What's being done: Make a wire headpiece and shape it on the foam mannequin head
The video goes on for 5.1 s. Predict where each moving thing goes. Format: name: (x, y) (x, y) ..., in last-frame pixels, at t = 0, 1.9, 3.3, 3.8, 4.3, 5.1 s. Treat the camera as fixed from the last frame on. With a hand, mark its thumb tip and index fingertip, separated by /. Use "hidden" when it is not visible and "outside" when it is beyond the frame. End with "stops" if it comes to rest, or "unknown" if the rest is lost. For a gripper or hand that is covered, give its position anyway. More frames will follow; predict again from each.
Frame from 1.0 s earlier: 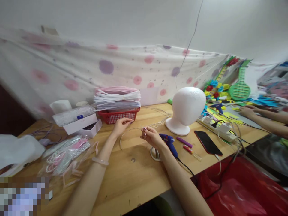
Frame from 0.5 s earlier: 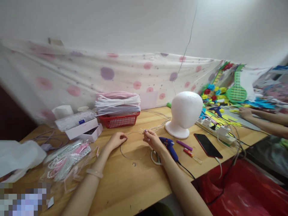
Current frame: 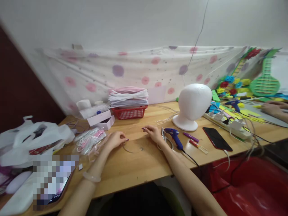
thin silver wire hoop: (135, 142) hidden (138, 136) (136, 138) (136, 137) (139, 133)
right hand: (135, 128)/(135, 130) (156, 127)/(155, 124) (140, 123)/(140, 121) (142, 121)/(137, 127) (124, 137)/(124, 137) (118, 136)/(118, 138)

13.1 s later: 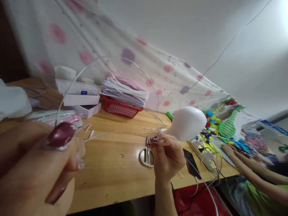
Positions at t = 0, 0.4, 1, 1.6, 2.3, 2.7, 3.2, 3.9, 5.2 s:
thin silver wire hoop: (112, 120) (106, 128) (146, 143) (137, 174) (137, 150) (144, 152) (143, 153) (146, 156) (132, 163)
thin silver wire strand: (119, 134) (124, 127) (137, 148) (132, 161) (130, 162) (136, 165) (138, 165) (140, 165) (132, 168)
right hand: (148, 140)/(150, 145) (142, 151)/(162, 148) (137, 143)/(134, 145) (143, 157)/(138, 149) (135, 157)/(132, 160) (141, 159)/(136, 164) (142, 158)/(137, 165) (142, 163)/(134, 165) (132, 164)/(126, 172)

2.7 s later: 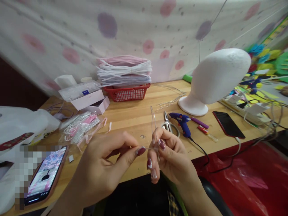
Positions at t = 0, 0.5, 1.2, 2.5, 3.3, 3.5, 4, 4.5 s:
thin silver wire hoop: (154, 132) (153, 133) (157, 136) (144, 146) (150, 151) (150, 146) (159, 149) (160, 136)
thin silver wire strand: (148, 148) (150, 148) (152, 147) (145, 151) (151, 155) (151, 143) (145, 124) (133, 110)
left hand: (133, 145)/(131, 158) (132, 145)/(133, 159) (138, 148)/(140, 156) (126, 153)/(133, 158) (134, 156)/(139, 167) (134, 145)/(135, 154) (110, 131)/(112, 136) (102, 126)/(106, 128)
right hand: (151, 142)/(148, 146) (152, 140)/(150, 146) (150, 147)/(144, 149) (142, 148)/(140, 156) (147, 145)/(147, 164) (149, 134)/(153, 152) (167, 119)/(173, 130) (170, 110)/(178, 121)

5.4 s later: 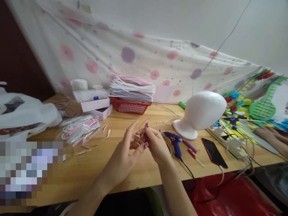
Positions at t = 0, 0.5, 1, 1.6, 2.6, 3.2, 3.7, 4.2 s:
thin silver wire hoop: (143, 137) (145, 138) (138, 151) (137, 156) (127, 158) (124, 157) (122, 161) (119, 134)
thin silver wire strand: hidden hidden (115, 139) (88, 163) (89, 151) (94, 144) (108, 140) hidden
blue hot glue gun: (175, 142) (175, 142) (175, 142) (175, 142) (175, 142) (175, 142) (172, 136) (175, 140)
left hand: (137, 143)/(131, 123) (132, 140)/(126, 135) (129, 139)/(129, 140) (128, 144)/(129, 145) (120, 132)/(120, 134) (125, 133)/(121, 136) (121, 140)/(119, 142) (119, 127)/(116, 131)
right hand: (137, 124)/(131, 135) (140, 127)/(136, 141) (140, 136)/(134, 153) (138, 141)/(134, 161) (170, 143)/(162, 153) (167, 146)/(172, 145) (160, 138)/(160, 138) (165, 144)/(164, 146)

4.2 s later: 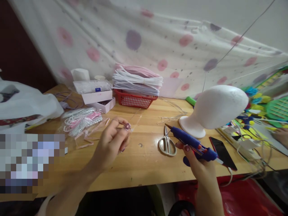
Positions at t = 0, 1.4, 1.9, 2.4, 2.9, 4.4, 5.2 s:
thin silver wire hoop: (122, 132) (142, 135) (143, 137) (143, 136) (144, 135) (144, 136) (146, 139)
thin silver wire strand: hidden (124, 129) (133, 130) (133, 129) (133, 128) (134, 128) (136, 128)
blue hot glue gun: (191, 144) (172, 166) (168, 165) (166, 161) (166, 163) (167, 162) (168, 166)
left hand: (122, 124)/(120, 128) (135, 134)/(135, 139) (135, 132)/(135, 139) (133, 130)/(135, 136) (134, 129)/(133, 136) (135, 129)/(133, 136) (138, 131)/(135, 136)
right hand: (173, 144)/(171, 146) (164, 171)/(160, 182) (165, 169)/(153, 171) (163, 163)/(152, 168) (162, 168)/(150, 171) (164, 162)/(152, 167) (162, 170)/(150, 170)

